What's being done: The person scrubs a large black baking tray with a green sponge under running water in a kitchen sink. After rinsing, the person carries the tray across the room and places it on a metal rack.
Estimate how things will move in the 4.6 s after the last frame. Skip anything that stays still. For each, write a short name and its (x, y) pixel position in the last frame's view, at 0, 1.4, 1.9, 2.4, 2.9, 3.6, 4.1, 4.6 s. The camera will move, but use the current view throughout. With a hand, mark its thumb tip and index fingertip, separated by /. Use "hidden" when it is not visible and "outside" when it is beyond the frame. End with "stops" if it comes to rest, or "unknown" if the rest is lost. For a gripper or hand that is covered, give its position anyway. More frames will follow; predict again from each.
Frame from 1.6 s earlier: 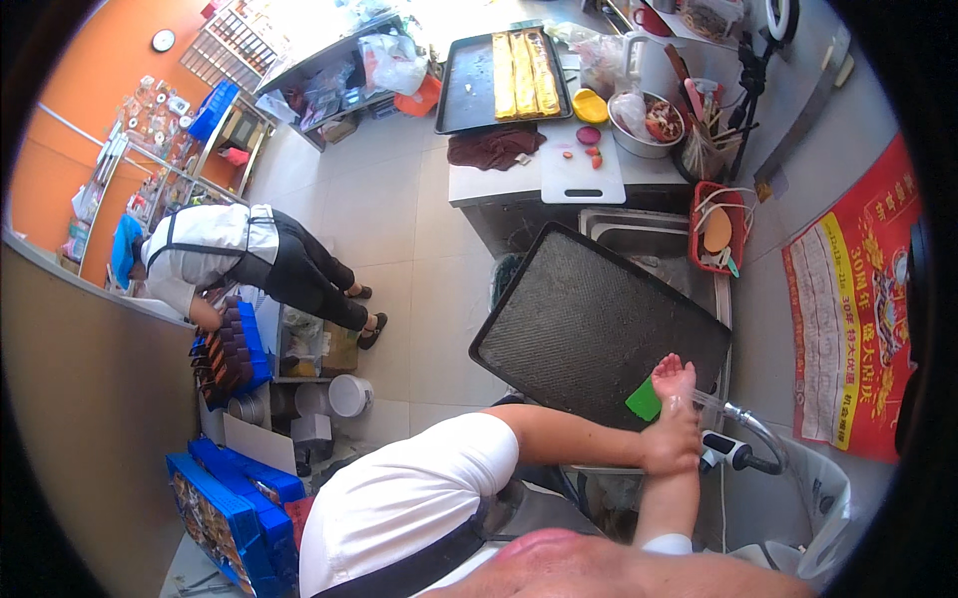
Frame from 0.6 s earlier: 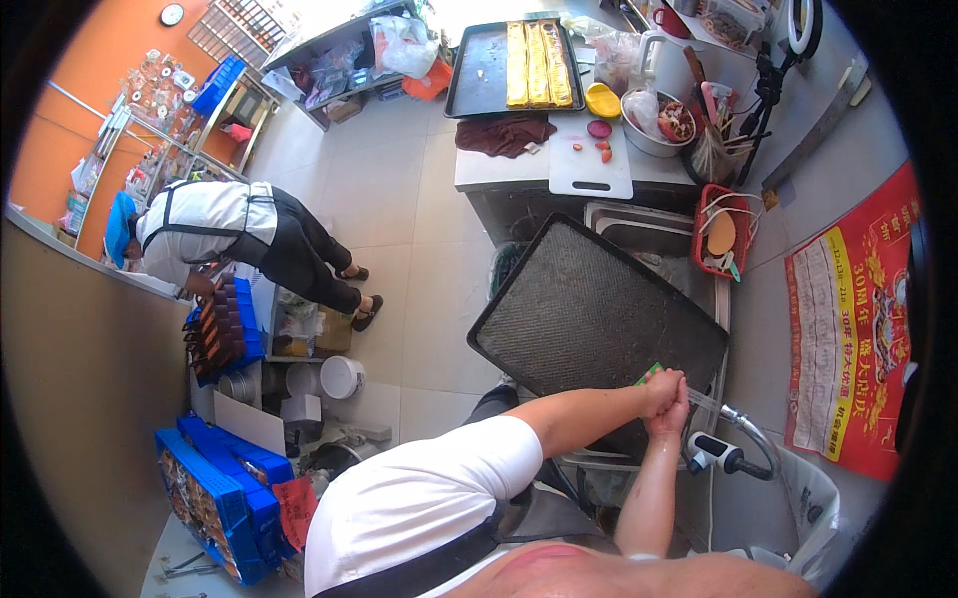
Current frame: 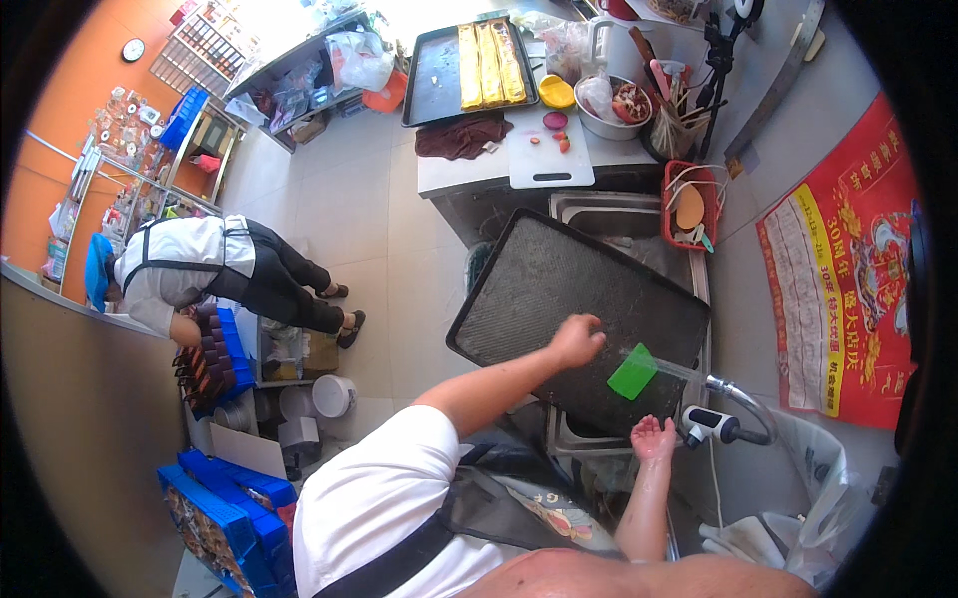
green plastic scraper: (633, 372) (630, 337) (661, 336) (676, 351) (693, 345) (681, 379) (681, 385) (681, 393)
left hand: (601, 336)/(595, 325) (469, 288)/(465, 300) (470, 288)/(466, 294) stops
right hand: (669, 417)/(657, 419) (623, 369)/(653, 377) (643, 380)/(654, 382) (666, 399)/(669, 395) (677, 385)/(680, 384) (663, 422)/(668, 423) (658, 425)/(661, 428) (662, 431)/(665, 438)

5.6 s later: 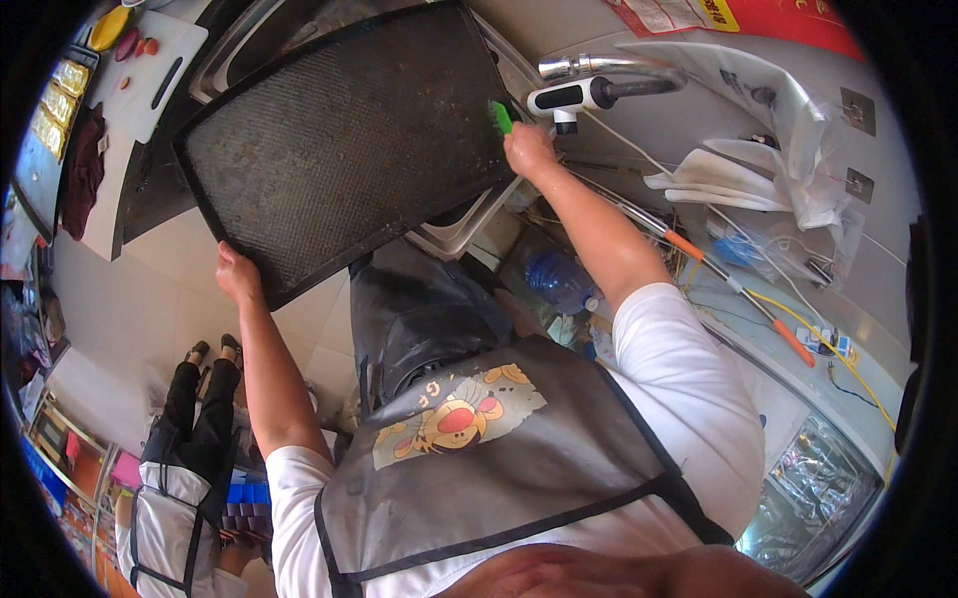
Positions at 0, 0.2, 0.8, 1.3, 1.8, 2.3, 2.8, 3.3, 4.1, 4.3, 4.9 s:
green plastic scraper: (501, 120) (511, 115) (491, 146) (444, 166) (367, 200) (335, 209) (282, 244) (272, 242) (288, 230) (312, 191) (279, 249)
right hand: (507, 139)/(514, 139) (519, 125)/(525, 129) (493, 153)/(502, 151) (446, 177)/(458, 175) (372, 208)/(386, 206) (337, 219)/(354, 215) (287, 252)/(301, 245) (274, 252)/(286, 247) (297, 238)/(308, 233) (317, 205)/(330, 201) (311, 248)/(316, 243)

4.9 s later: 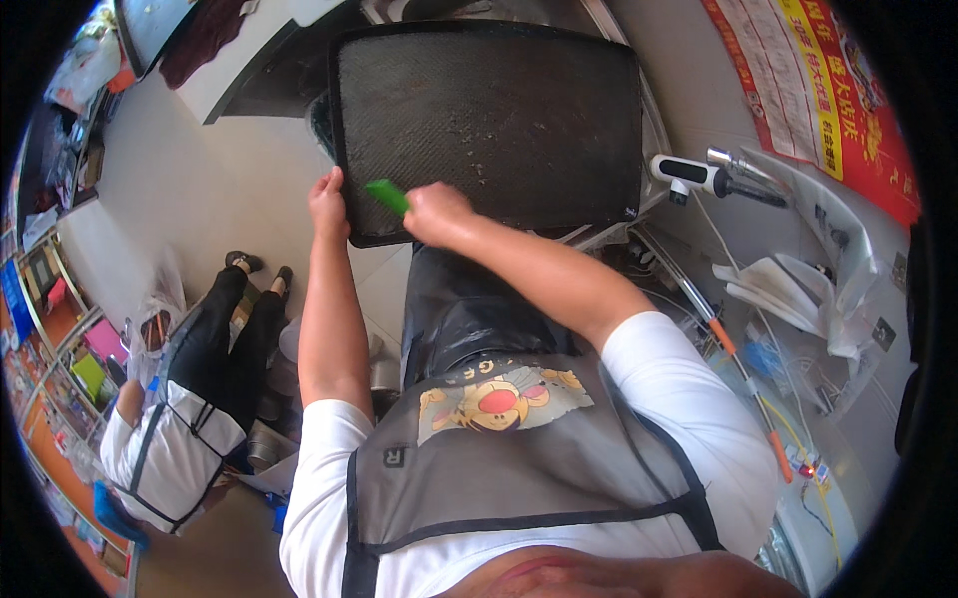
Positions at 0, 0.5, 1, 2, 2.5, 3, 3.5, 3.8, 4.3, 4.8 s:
large black baking tray: (488, 132) (486, 130) (488, 125) (487, 121) (480, 116) stops
green plastic scraper: (389, 196) (394, 161) (372, 131) (363, 78) (373, 70) (345, 69) (338, 72) (360, 56) (342, 59) (371, 65)
left hand: (335, 168)/(344, 171) (337, 167)/(346, 170) (341, 169)/(349, 176) (350, 175)/(357, 184) stops
right hand: (423, 208)/(427, 206) (420, 184)/(428, 183) (379, 148)/(394, 153) (366, 87)/(380, 94) (362, 83)/(379, 88) (358, 87)/(365, 75) (357, 100)/(362, 88) (371, 86)/(376, 75) (354, 65)/(357, 61) (364, 64)/(372, 60)

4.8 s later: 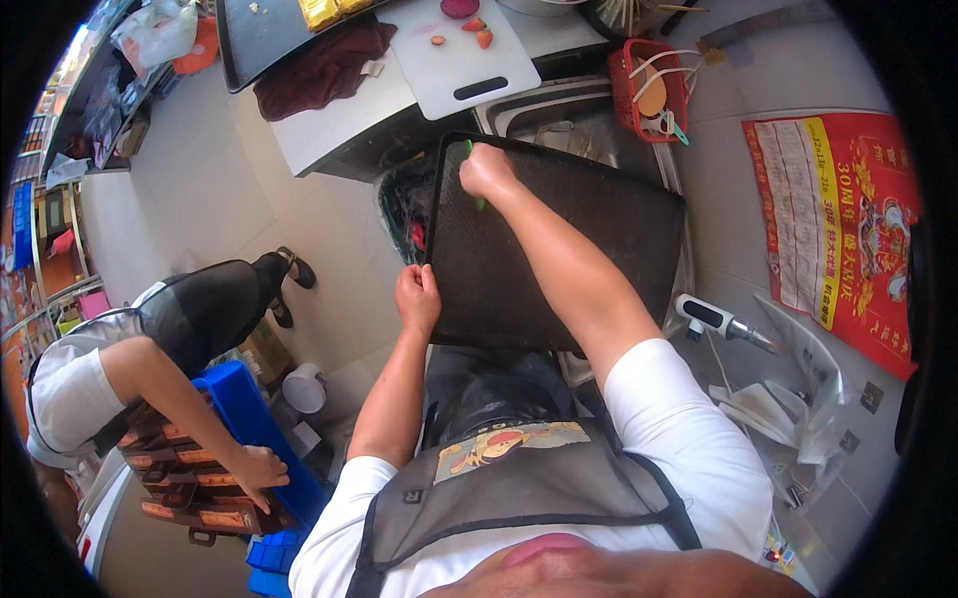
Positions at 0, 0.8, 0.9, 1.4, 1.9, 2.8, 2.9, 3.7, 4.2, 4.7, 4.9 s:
green plastic scraper: (473, 170) (511, 182) (481, 176) (549, 188) (574, 194) (528, 179) (559, 182) (567, 186) (572, 188) (607, 196) (590, 187)
right hand: (469, 168)/(474, 164) (512, 167)/(516, 170) (483, 165)/(489, 163) (549, 177)/(558, 183) (580, 187)/(582, 188) (551, 161)/(546, 166) (577, 165)/(569, 167) (590, 177)/(593, 176) (581, 174)/(581, 177) (612, 176)/(612, 176) (600, 170)/(600, 170)

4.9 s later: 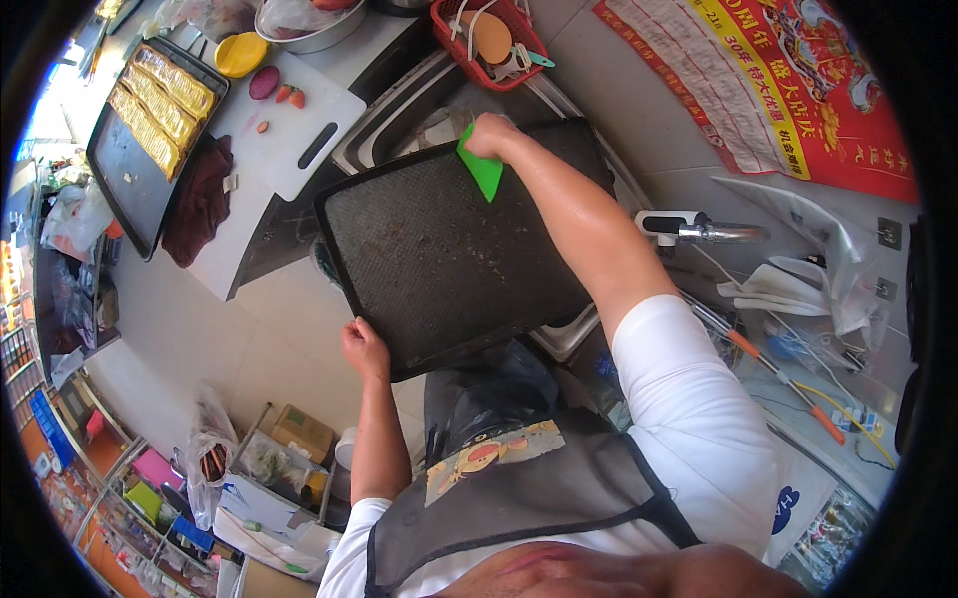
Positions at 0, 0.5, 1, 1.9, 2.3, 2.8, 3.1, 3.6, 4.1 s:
green plastic scraper: (481, 164) (439, 190) (423, 185) (410, 280) (472, 222) (539, 208) (465, 309) (507, 288) (497, 306)
right hand: (479, 144)/(483, 142) (434, 177)/(444, 166) (430, 204)/(434, 193) (423, 292)/(424, 282) (484, 238)/(487, 229) (548, 215)/(550, 212) (482, 325)/(480, 314) (510, 292)/(513, 282) (501, 309)/(508, 302)

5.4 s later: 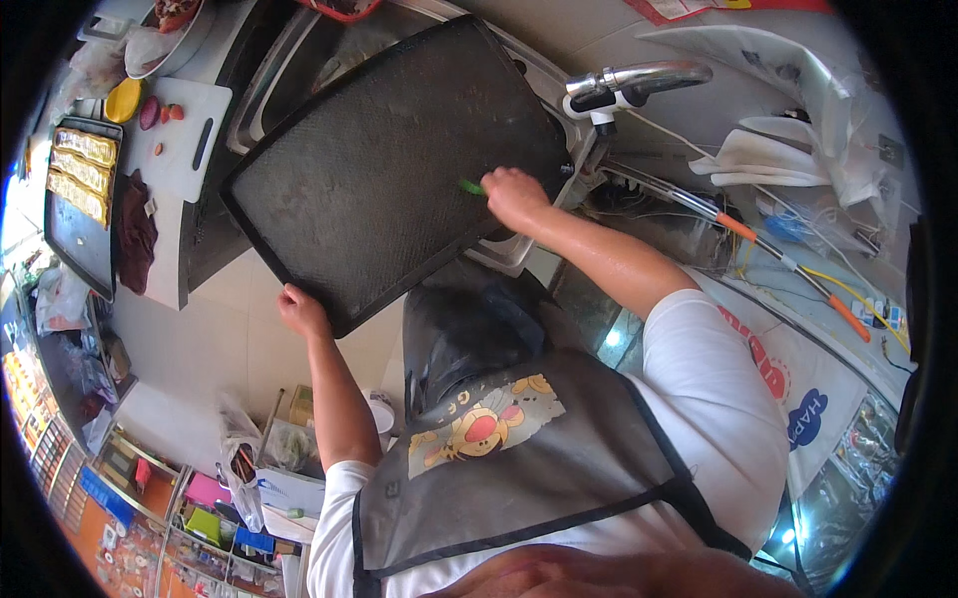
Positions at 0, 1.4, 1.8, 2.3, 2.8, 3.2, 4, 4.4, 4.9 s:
large black baking tray: (392, 172) (388, 173) (385, 173) (389, 168) (391, 170) (393, 170) (394, 168) (390, 167) (375, 200)
green plastic scraper: (473, 188) (339, 114) (423, 63) (430, 100) (453, 161) (396, 228) (482, 187) (548, 138) (530, 159)
left hand: (286, 284)/(291, 289) (296, 285)/(303, 293) (297, 281)/(305, 292) (294, 280)/(298, 288) (291, 281)/(294, 289) (289, 279)/(292, 288) (285, 278)/(286, 291) (289, 276)/(294, 291) (285, 317)/(293, 335)
right hand: (493, 195)/(492, 189) (356, 124)/(360, 115) (430, 72)/(432, 71) (443, 109)/(445, 108) (468, 172)/(471, 168) (421, 233)/(423, 228) (502, 201)/(501, 191) (555, 141)/(561, 135) (538, 158)/(535, 156)

